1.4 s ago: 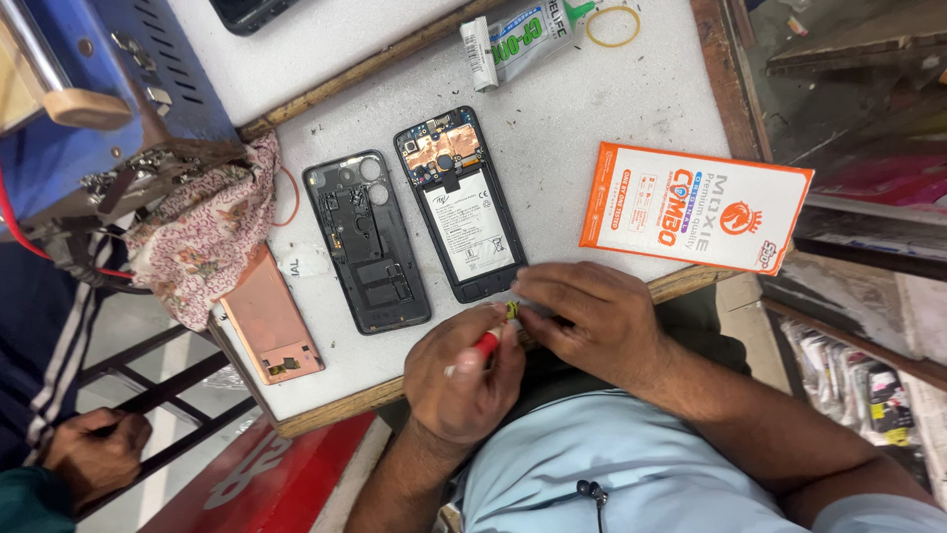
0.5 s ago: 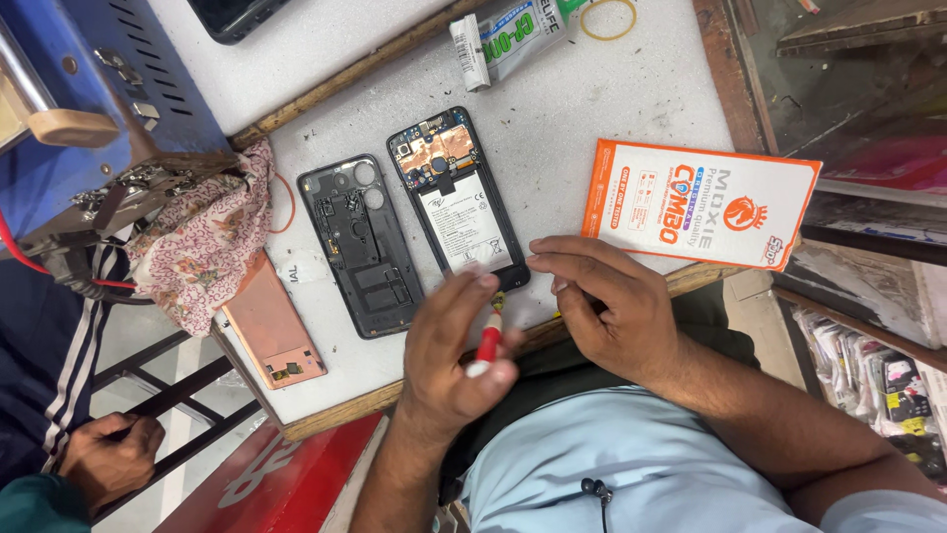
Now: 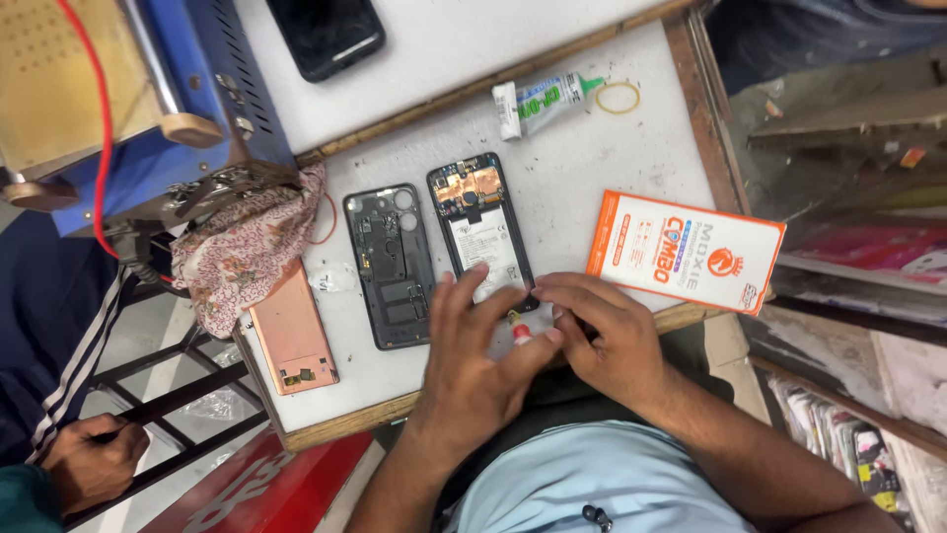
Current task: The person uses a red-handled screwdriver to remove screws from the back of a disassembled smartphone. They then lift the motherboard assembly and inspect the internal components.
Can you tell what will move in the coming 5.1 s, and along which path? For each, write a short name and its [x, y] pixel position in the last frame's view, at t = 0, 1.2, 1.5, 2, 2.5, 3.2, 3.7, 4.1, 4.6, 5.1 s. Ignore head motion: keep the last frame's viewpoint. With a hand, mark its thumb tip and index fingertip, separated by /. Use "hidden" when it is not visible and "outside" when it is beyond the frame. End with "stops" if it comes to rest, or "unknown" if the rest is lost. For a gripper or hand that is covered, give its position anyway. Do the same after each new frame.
red-handled screwdriver: [519, 332] [522, 335] [518, 340] [521, 332] [360, 313] [415, 318] [468, 322] [481, 317] [506, 314] [540, 327]
left hand: [528, 351]/[549, 336] [535, 359]/[556, 346] [543, 362]/[555, 352] [526, 352]/[544, 337] [382, 309]/[315, 299] [439, 321]/[370, 297] [496, 328]/[438, 297] [510, 320]/[457, 305] [532, 313]/[495, 306] [533, 342]/[574, 331]
right hand: [560, 309]/[543, 288] [552, 316]/[534, 291] [552, 315]/[536, 288] [558, 316]/[541, 291] [554, 310]/[538, 291] [539, 318]/[534, 295] [539, 321]/[544, 306] [542, 324]/[545, 274] [570, 297]/[556, 258] [570, 298]/[556, 272]

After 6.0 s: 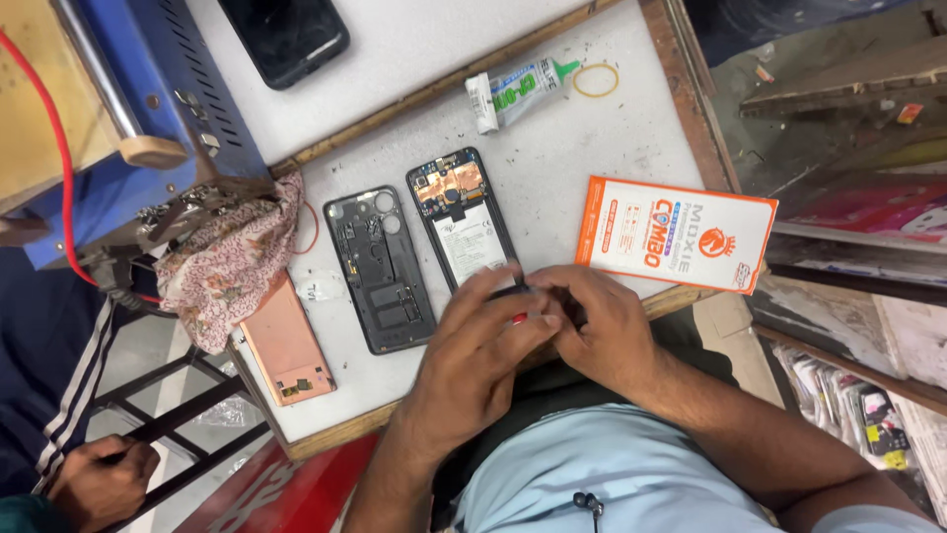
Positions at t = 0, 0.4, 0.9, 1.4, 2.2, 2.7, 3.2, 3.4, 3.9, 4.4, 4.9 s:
red-handled screwdriver: [519, 318] [514, 318] [507, 317] [337, 339] [366, 263] [336, 254] [286, 274] [257, 287] [396, 281] [456, 238] [465, 234]
opened smartphone with exposed battery: [465, 230] [465, 230] [465, 230] [465, 230] [477, 244] [505, 261] [505, 261] [498, 267] [527, 267] [525, 264] [538, 255]
black motherboard cover plate: [364, 232] [364, 232] [364, 232] [364, 232] [360, 226] [360, 244] [342, 267] [314, 265] [438, 297] [479, 266] [490, 260]
orange and white Moxie Combo box: [676, 235] [676, 235] [676, 235] [676, 235] [676, 235] [691, 232] [628, 182] [637, 186] stops
left hand: [513, 327]/[537, 312] [515, 318]/[533, 302] [531, 336]/[548, 316] [365, 341]/[306, 306] [374, 297]/[356, 246] [345, 263]/[328, 240] [304, 268]/[291, 253] [280, 280]/[263, 254] [416, 282]/[413, 266] [454, 248]/[456, 227] [461, 249]/[450, 220]
right hand: [548, 300]/[543, 281] [544, 303]/[541, 275] [540, 309]/[538, 275] [503, 332]/[487, 313] [513, 325]/[483, 309] [593, 293]/[563, 250] [571, 245]/[549, 181] [503, 333]/[480, 278] [555, 316]/[493, 291] [557, 319]/[505, 284] [518, 328]/[486, 282]

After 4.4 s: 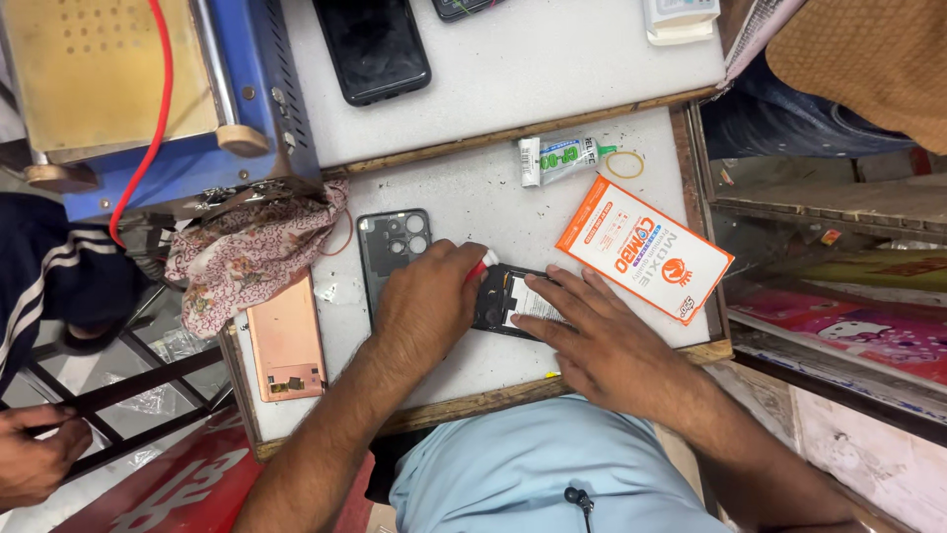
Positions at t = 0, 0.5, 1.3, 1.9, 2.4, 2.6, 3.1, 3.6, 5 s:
red-handled screwdriver: [479, 268] [490, 266] [440, 357] [462, 387] [473, 398] [482, 395] [479, 393] [478, 380] [354, 339]
opened smartphone with exposed battery: [530, 303] [543, 297] [522, 318] [541, 406] [547, 411] [547, 417] [543, 422] [539, 415] [534, 406]
black motherboard cover plate: [491, 298] [503, 294] [488, 305] [530, 365] [540, 374] [540, 384] [540, 383] [534, 368] [386, 290]
left hand: [476, 277]/[480, 258] [484, 279]/[478, 251] [476, 336]/[461, 299] [502, 373]/[509, 337] [516, 384]/[515, 349] [530, 386]/[522, 362] [528, 385]/[522, 372] [516, 380]/[518, 344] [387, 327]/[348, 287]
right hand: [560, 359]/[520, 318] [520, 361]/[500, 314] [509, 358]/[533, 305] [571, 361]/[544, 336] [578, 372]/[553, 359] [570, 383]/[547, 366] [574, 380]/[543, 368] [567, 360]/[542, 353] [559, 391]/[545, 319]

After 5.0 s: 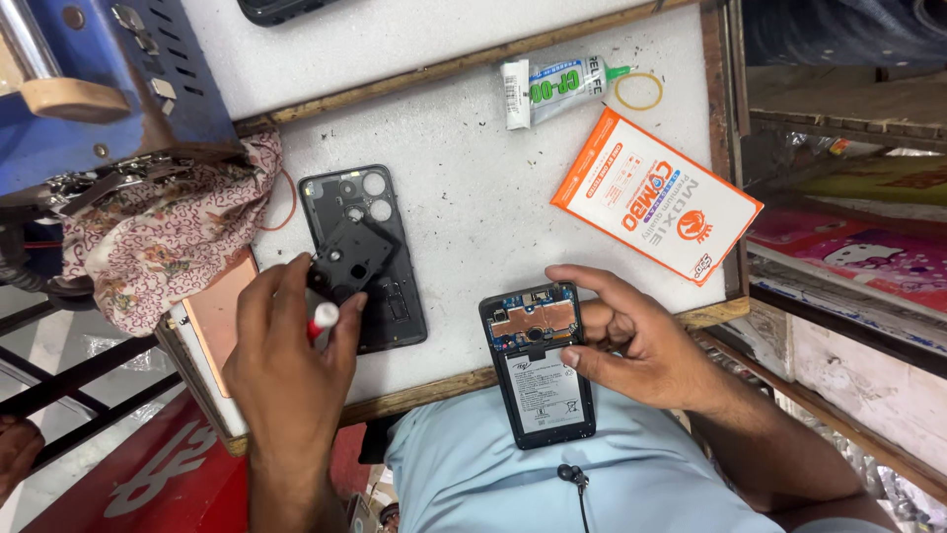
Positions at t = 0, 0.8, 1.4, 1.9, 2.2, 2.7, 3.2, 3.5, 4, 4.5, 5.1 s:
red-handled screwdriver: [318, 324] [258, 296] stops
opened smartphone with exposed battery: [539, 366] [530, 359] [524, 365] [523, 367] [519, 379] [519, 370] [520, 371] [519, 373] [524, 375] [525, 379] [526, 371]
left hand: [361, 296]/[304, 254] [543, 368]/[541, 344] [536, 369]/[528, 348] [524, 380]/[524, 360] [527, 390]/[493, 306] [521, 375]/[526, 362] [524, 384]/[519, 372] [522, 383]/[467, 310] [528, 382]/[496, 307] [540, 391]/[541, 380] [525, 377]/[536, 362]
right hand: [569, 357]/[551, 273] [564, 380]/[569, 289] [560, 382]/[557, 295] [562, 381]/[559, 310] [561, 395]/[554, 325] [563, 385]/[561, 313] [560, 379]/[556, 316] [564, 390]/[559, 327] [564, 401]/[563, 332] [565, 402]/[567, 340] [562, 392]/[565, 322]

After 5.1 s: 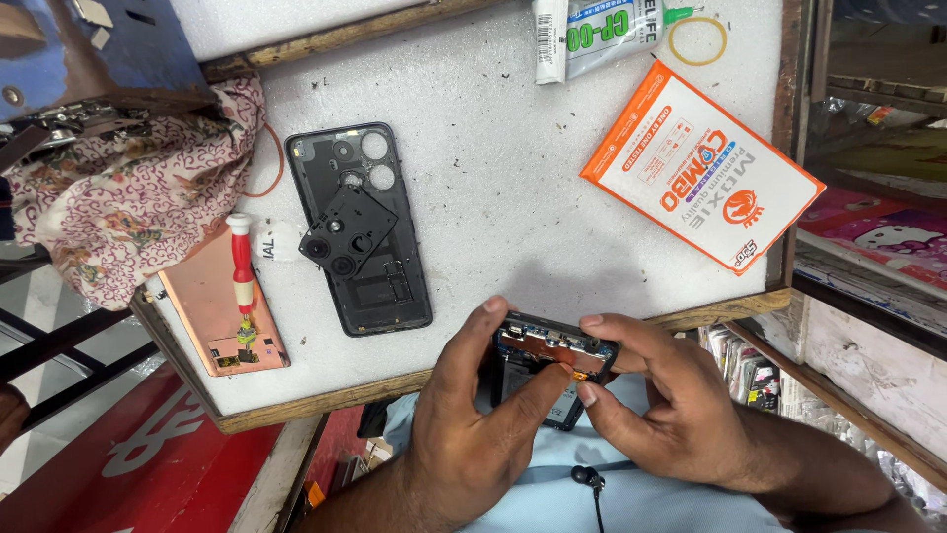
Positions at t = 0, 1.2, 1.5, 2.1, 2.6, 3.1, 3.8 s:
opened smartphone with exposed battery: [546, 372] [560, 368] [557, 365] [571, 360] [548, 349] [548, 348] [539, 345]
small black camera module: hidden [563, 354] [569, 350] [579, 344] [542, 321] [542, 313] [461, 284]
left hand: [545, 380]/[560, 366] [540, 371]/[543, 358] [565, 376]/[580, 356] [536, 371]/[526, 357] [520, 336]/[517, 303] [518, 325]/[519, 298] [446, 307]/[444, 288]
right hand: [584, 393]/[592, 318] [584, 371]/[610, 304] [591, 371]/[602, 304] [601, 345]/[630, 293] [568, 324]/[586, 262] [567, 318]/[576, 254] [559, 315]/[566, 256]

